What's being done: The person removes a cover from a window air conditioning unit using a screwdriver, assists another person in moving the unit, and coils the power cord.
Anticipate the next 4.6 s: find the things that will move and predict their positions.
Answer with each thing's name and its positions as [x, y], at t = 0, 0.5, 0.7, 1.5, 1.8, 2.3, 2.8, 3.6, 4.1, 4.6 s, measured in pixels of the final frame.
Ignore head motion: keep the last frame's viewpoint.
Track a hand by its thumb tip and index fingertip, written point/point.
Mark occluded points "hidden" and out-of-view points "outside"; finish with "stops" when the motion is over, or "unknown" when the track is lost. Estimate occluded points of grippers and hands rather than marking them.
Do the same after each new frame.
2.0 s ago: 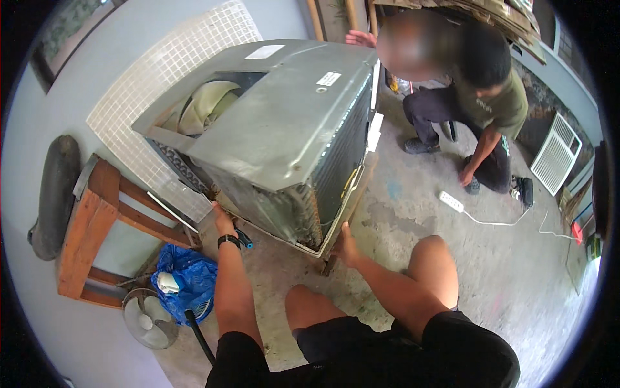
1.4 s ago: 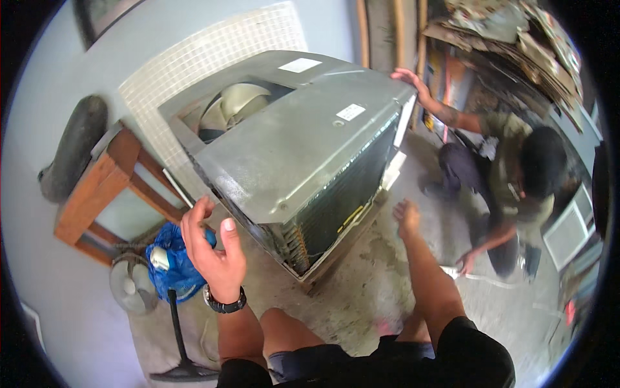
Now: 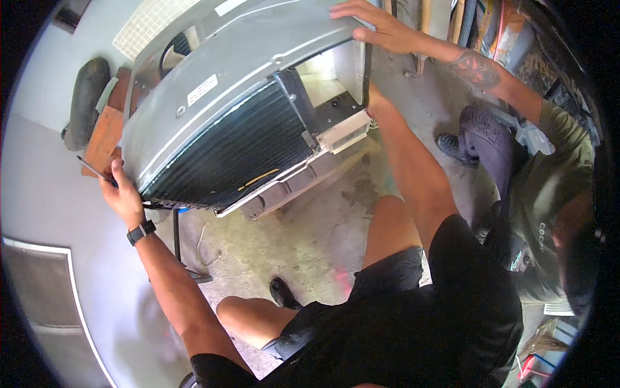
gray window air conditioner: [247, 107] [252, 98] [252, 94] [261, 77] [240, 106] [260, 116] stops
blue-handled screwdriver: [105, 177] [100, 162] [103, 166] [112, 143] [91, 179] [145, 222] [369, 191] [299, 210] [312, 209] [326, 216]
cream power cord with plug: [373, 122] [373, 122] [373, 122] [406, 116] [391, 137] [428, 160] [399, 181] [326, 203] [336, 199] [346, 211]
left hand: [116, 158]/[117, 155] [118, 156]/[116, 153] [121, 152]/[120, 148] [115, 156]/[119, 146] [100, 180]/[100, 170] [161, 200]/[155, 189] [387, 184]/[386, 181] [305, 193]/[310, 198] [319, 191]/[326, 196] [332, 196]/[341, 206]
right hand: [352, 73]/[340, 79] [341, 67]/[331, 72] [353, 75]/[336, 85] [375, 130]/[372, 127] [390, 158]/[390, 154] [430, 147]/[428, 151] [403, 171]/[397, 172] [324, 205]/[322, 193] [336, 200]/[339, 193] [352, 216]/[354, 206]

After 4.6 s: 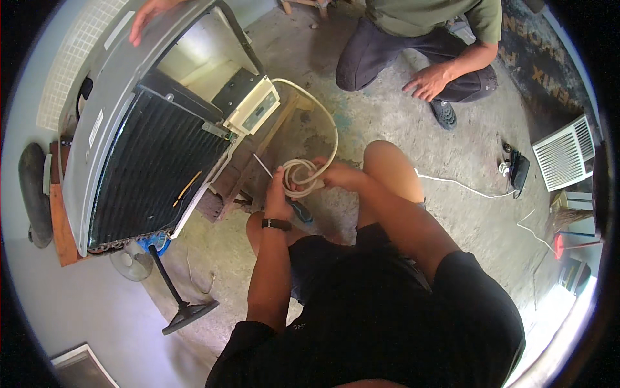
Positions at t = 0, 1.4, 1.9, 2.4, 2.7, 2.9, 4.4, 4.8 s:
blue-handled screwdriver: [285, 190] [285, 197] [289, 188] [296, 193] [280, 181] [283, 184] [343, 192] [361, 188]
cream power cord with plug: [302, 177] [297, 175] [302, 171] [313, 178] [300, 156] [303, 163] [352, 173] [364, 171]
left hand: [281, 168]/[295, 173] [289, 176]/[294, 176] [291, 160]/[300, 164] [303, 182]/[311, 178] [296, 174]/[293, 160] [305, 179]/[302, 162] [345, 171]/[358, 176] [370, 186]/[377, 184]
right hand: [310, 177]/[309, 169] [287, 187]/[292, 166] [299, 171]/[304, 154] [329, 151]/[335, 142] [332, 139]/[322, 134] [354, 132]/[335, 136] [381, 171]/[377, 172] [368, 184]/[376, 175]

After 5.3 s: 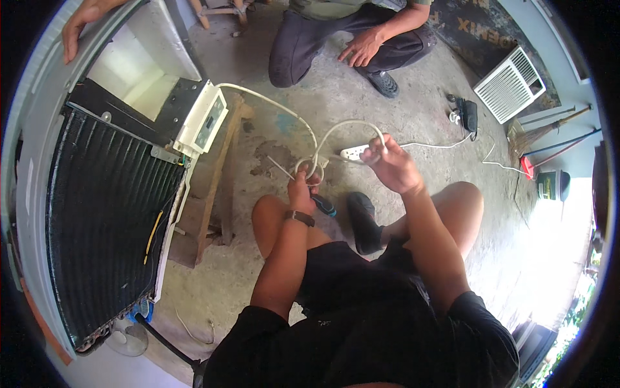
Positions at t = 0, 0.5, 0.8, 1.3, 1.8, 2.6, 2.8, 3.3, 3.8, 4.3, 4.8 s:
blue-handled screwdriver: [305, 189] [296, 181] [295, 178] [296, 179] [296, 188] [317, 181] [314, 152] [331, 181] [359, 246] [391, 240] [390, 240]
cream power cord with plug: [316, 160] [308, 161] [309, 159] [306, 159] [324, 163] [352, 148] [332, 145] [315, 127] [309, 98] [301, 123] [298, 122]
left hand: [301, 170]/[308, 167] [294, 167]/[286, 157] [289, 161]/[286, 154] [301, 157]/[303, 157] [292, 157]/[301, 170] [317, 155]/[323, 156] [313, 125]/[327, 132] [337, 157]/[338, 155] [365, 214]/[354, 206] [397, 224]/[388, 221] [400, 234]/[389, 240]
right hand: [385, 143]/[375, 142] [391, 180]/[379, 181] [399, 182]/[393, 196] [374, 175]/[372, 169] [357, 170]/[354, 165] [381, 169]/[374, 164] [350, 162]/[347, 157] [377, 120]/[358, 111] [359, 142]/[349, 130] [352, 148]/[343, 143] [354, 149]/[343, 143]

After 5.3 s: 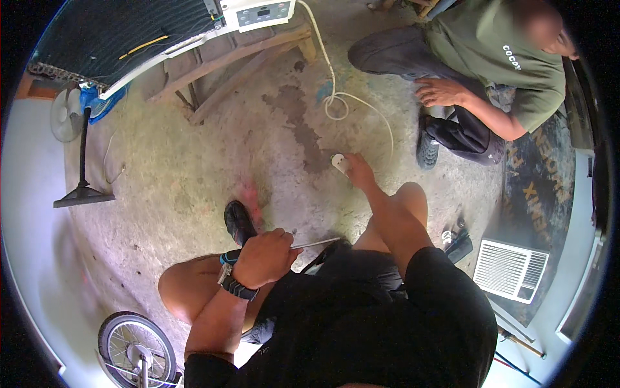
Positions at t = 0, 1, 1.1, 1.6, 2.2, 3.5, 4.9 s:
blue-handled screwdriver: [286, 248] [284, 250] [282, 250] [278, 249] [277, 237] [267, 208] [146, 157]
left hand: [299, 252]/[286, 246] [298, 251]/[286, 245] [297, 252]/[285, 245] [292, 251]/[281, 244] [293, 241]/[282, 233] [276, 215]/[279, 207] [158, 145]/[164, 130]
right hand: [348, 172]/[346, 157] [351, 167]/[352, 152] [350, 166]/[350, 151] [346, 169]/[344, 156] [346, 165]/[344, 157] [336, 182]/[332, 177] [403, 224]/[405, 225]

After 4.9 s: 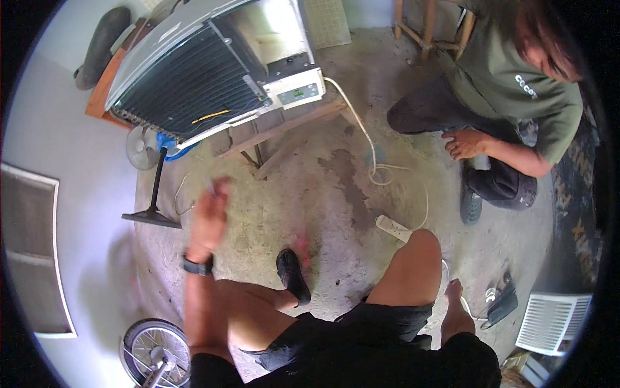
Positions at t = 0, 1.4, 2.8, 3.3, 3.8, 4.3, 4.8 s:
blue-handled screwdriver: [210, 199] [150, 37] hidden [133, 38] [134, 38] [146, 40] [146, 40]
left hand: [219, 193]/[224, 183] [146, 40]/[153, 31] [137, 48]/[143, 41] [138, 48]/[141, 42] [138, 48]/[143, 41] [144, 43]/[150, 37] [146, 43]/[152, 36]
right hand: [449, 282]/[450, 283] [372, 202]/[390, 187] [295, 115]/[318, 87] [299, 117]/[315, 87] [307, 114]/[324, 98] [300, 135]/[305, 118] [334, 215]/[338, 199]

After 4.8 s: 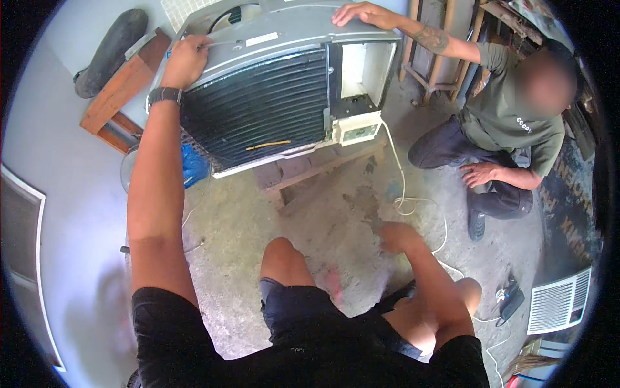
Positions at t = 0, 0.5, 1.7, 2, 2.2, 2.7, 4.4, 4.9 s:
blue-handled screwdriver: [201, 46] [198, 48] [198, 50] [195, 53] [196, 51] [196, 53] [180, 55] [180, 56]
left hand: [203, 49]/[208, 44] [198, 49]/[203, 43] [200, 52]/[203, 46] [198, 54]/[203, 48] [199, 53]/[206, 48] [198, 59]/[204, 50] [181, 62]/[185, 52] [181, 58]/[186, 50]
right hand: [381, 244]/[380, 230] [370, 252]/[367, 236] [362, 260]/[360, 244] [361, 260]/[359, 242] [365, 257]/[362, 239] [368, 255]/[363, 237] unknown

